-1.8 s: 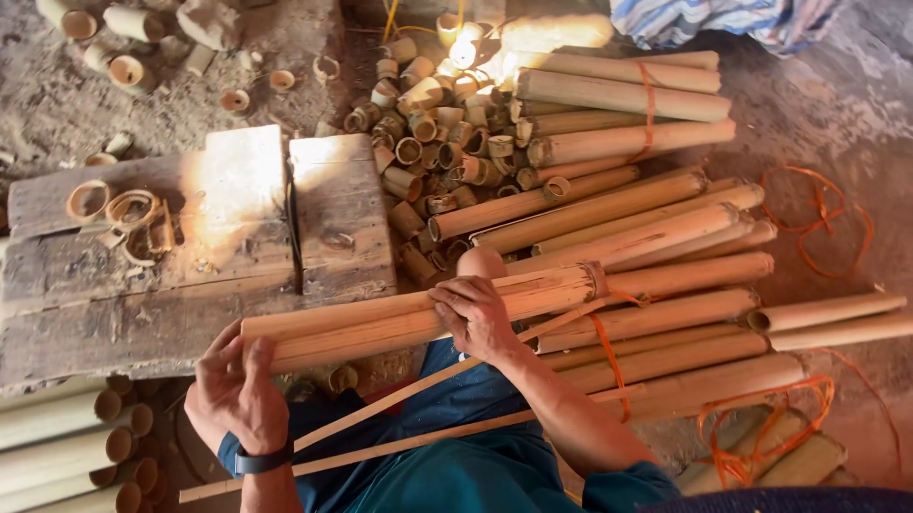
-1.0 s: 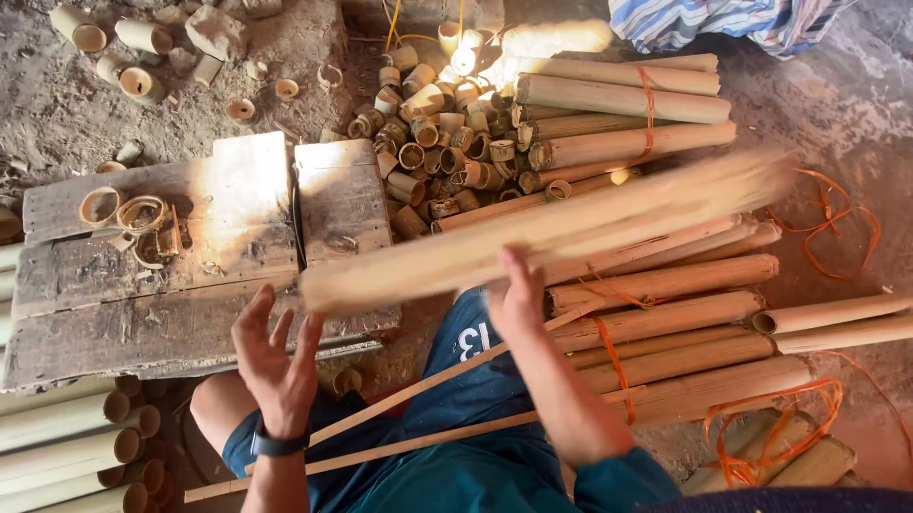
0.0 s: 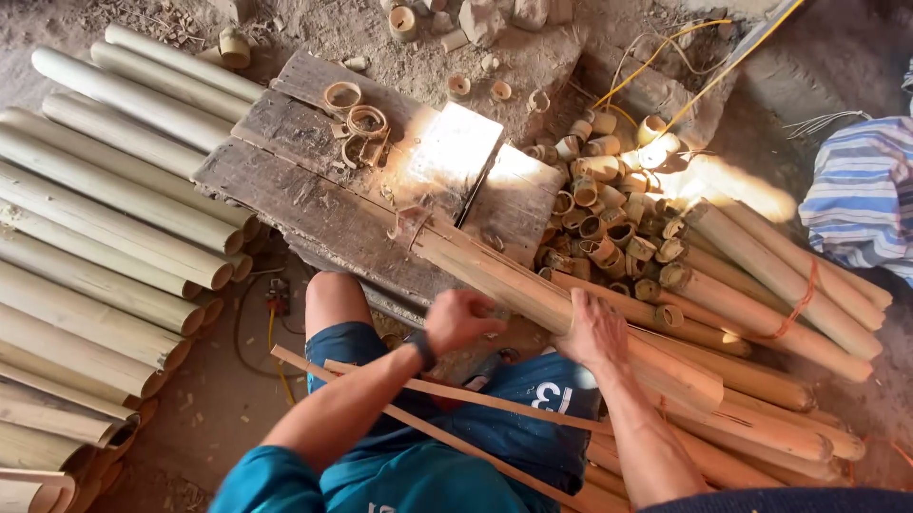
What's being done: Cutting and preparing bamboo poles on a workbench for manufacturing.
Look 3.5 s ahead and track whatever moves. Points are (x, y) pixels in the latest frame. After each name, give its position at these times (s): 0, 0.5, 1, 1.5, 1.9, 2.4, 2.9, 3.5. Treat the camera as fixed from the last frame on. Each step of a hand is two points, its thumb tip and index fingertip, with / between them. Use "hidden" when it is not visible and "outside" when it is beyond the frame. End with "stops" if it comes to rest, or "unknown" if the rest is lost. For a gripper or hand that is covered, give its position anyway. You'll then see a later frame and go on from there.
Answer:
cracked bamboo pole: (559, 306) (553, 299) (559, 286) (557, 288) (565, 284) (567, 284) (562, 289) (566, 350)
left hand: (497, 316)/(489, 299) (434, 263)/(436, 211) (460, 239)/(446, 207) (451, 226)/(438, 217) (452, 191)/(437, 211) (456, 199)/(449, 208) (461, 201)/(442, 225) (426, 262)/(468, 272)
right hand: (553, 341)/(577, 293) (555, 332)/(573, 279) (559, 324)/(584, 281) (561, 324)/(587, 281) (561, 314)/(593, 283) (560, 318)/(598, 286) (552, 309)/(593, 287) (557, 376)/(577, 324)

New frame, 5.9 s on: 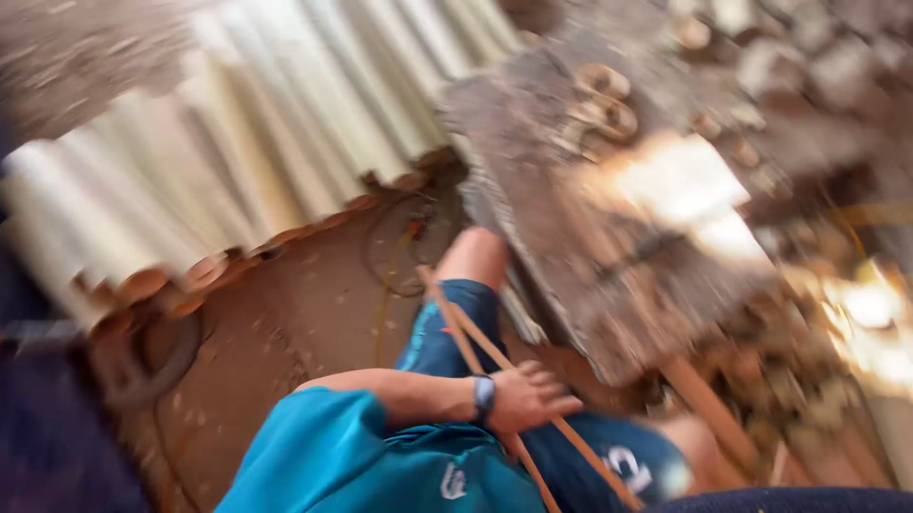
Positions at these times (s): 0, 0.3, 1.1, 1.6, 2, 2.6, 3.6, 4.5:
tan bamboo pole: hidden outside outside outside outside outside (670, 376) (617, 345)
thin bamboo strip: (535, 399) (524, 392) hidden hidden hidden outside (575, 418) (543, 439)
thin bamboo strip: (485, 385) (488, 359) hidden hidden hidden (568, 449) stops
left hand: (503, 460)/(577, 403) (517, 405)/(537, 402) unknown
right hand: (729, 469)/(736, 487) outside outside (663, 502)/outside outside outside (564, 416)/(572, 413) (684, 378)/(701, 362)

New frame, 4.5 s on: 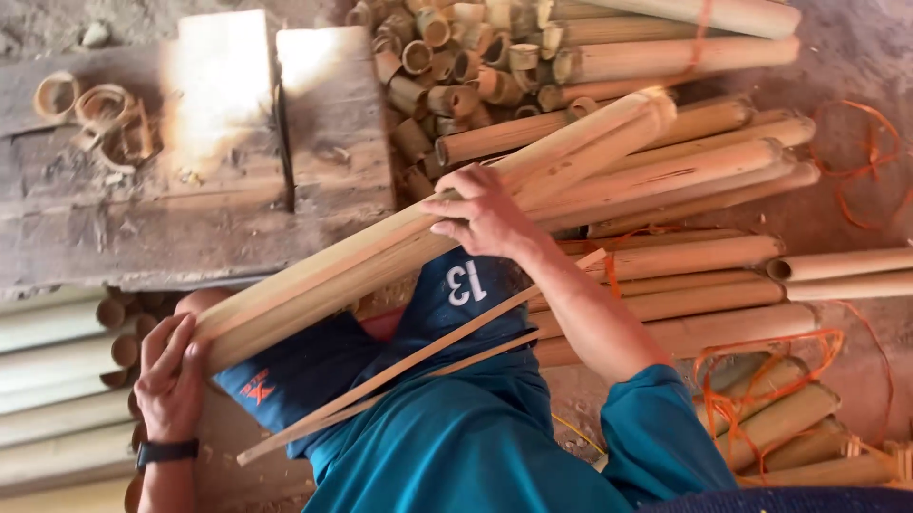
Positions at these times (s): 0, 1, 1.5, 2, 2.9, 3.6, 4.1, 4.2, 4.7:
tan bamboo pole: (428, 232) (441, 223) (465, 211) (473, 210) (483, 191) (472, 189) (469, 195) (463, 187) (468, 187)
left hand: (204, 343)/(195, 321) (337, 326)/(291, 295) (396, 254)/(380, 212) (403, 258)/(383, 200) (397, 215)/(384, 173) (379, 210)/(369, 168) (390, 234)/(376, 177) (395, 236)/(376, 174) (388, 226)/(373, 168)
right hand: (434, 232)/(425, 211) (506, 262)/(497, 197) (534, 247)/(526, 180) (546, 244)/(537, 174) (552, 227)/(547, 164) (543, 218)/(544, 158) (537, 223)/(545, 151) (538, 221)/(546, 151) (540, 210)/(550, 153)

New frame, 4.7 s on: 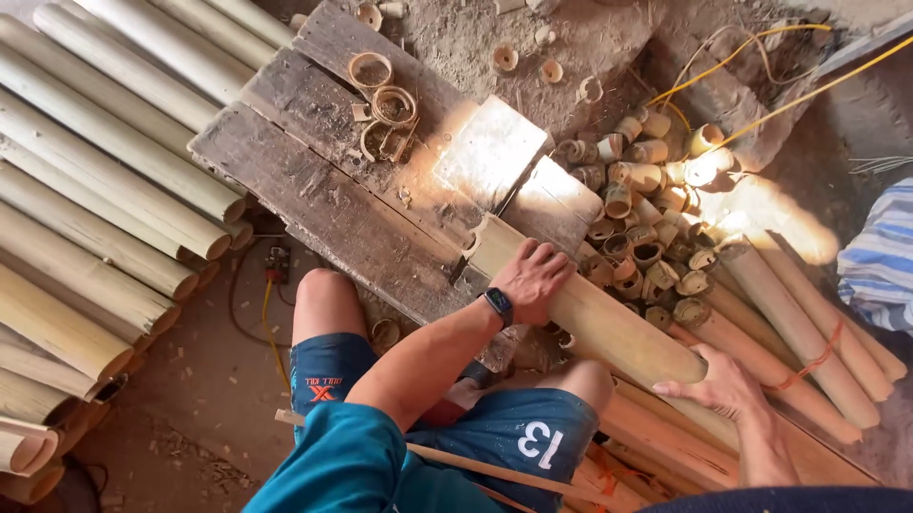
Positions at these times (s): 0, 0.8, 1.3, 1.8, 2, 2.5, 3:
tan bamboo pole: (588, 308) (591, 294) (589, 301) (595, 302) (597, 310) (592, 329) (540, 365)
left hand: (538, 308)/(569, 260) (542, 301)/(562, 254) (547, 310)/(574, 257) (546, 305)/(572, 256) (549, 319)/(570, 255) (539, 324)/(520, 245) (425, 284)/(418, 266)
right hand: (657, 394)/(687, 351) (658, 376)/(688, 333) (644, 380)/(687, 332) (662, 372)/(683, 341) (663, 360)/(686, 333) (660, 391)/(671, 383) (597, 418)/(613, 381)

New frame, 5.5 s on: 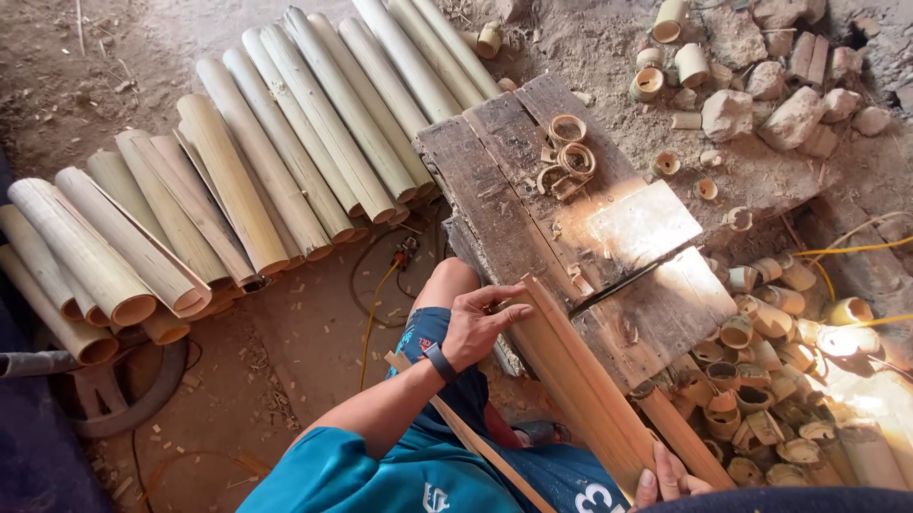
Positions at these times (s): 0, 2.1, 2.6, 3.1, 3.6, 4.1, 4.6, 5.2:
tan bamboo pole: (585, 392) hidden hidden (608, 370) (630, 366) (628, 375) (628, 372) (639, 383)
left hand: (526, 315)/(525, 293) (565, 400)/(574, 373) (655, 439)/(712, 350) (609, 332)/(609, 312) (624, 379)/(619, 376) (605, 380)/(652, 356) (602, 383)/(656, 353) (619, 393)/(661, 356)

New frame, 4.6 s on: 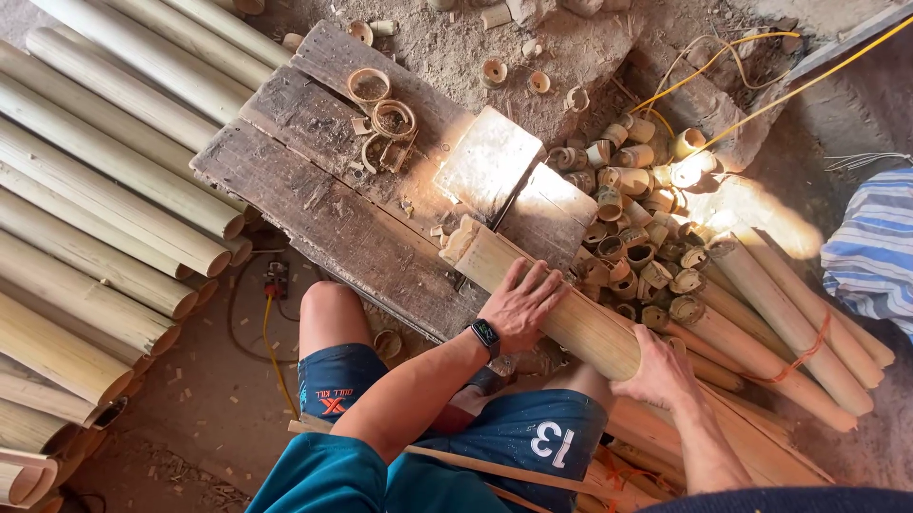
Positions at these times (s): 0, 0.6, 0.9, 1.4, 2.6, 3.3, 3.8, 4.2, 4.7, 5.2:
tan bamboo pole: (553, 304) (566, 311) (570, 291) (565, 292) (567, 318) (592, 386) (681, 459) outside outside outside
thin bamboo strip: (478, 466) (478, 466) (478, 466) (478, 466) (478, 466) (478, 466) (478, 466) (523, 461) (561, 457) (471, 413)
thin bamboo strip: (514, 497) (514, 497) (514, 497) (514, 497) (514, 497) (514, 497) (514, 497) (483, 473) (459, 454) (443, 441)
slender bamboo measuring stick: hidden (621, 317) (626, 293) hidden hidden hidden (677, 421) outside outside (742, 495)
jagged bamboo end piece: hidden hidden hidden hidden (466, 232) (468, 261) hidden hidden hidden hidden
left hand: (532, 329)/(569, 281) (548, 335)/(573, 289) (547, 312)/(570, 258) (548, 327)/(572, 269) (548, 334)/(559, 276) (474, 262)/(474, 216) (657, 471)/(694, 364) outside/(644, 490) outside (467, 458)/(479, 435)
right hand: (614, 393)/(636, 329) (632, 377)/(644, 331) (639, 374)/(663, 324) (632, 383)/(656, 337) (620, 384)/(625, 353) (633, 470)/(661, 408) outside/(719, 497) outside outside outside

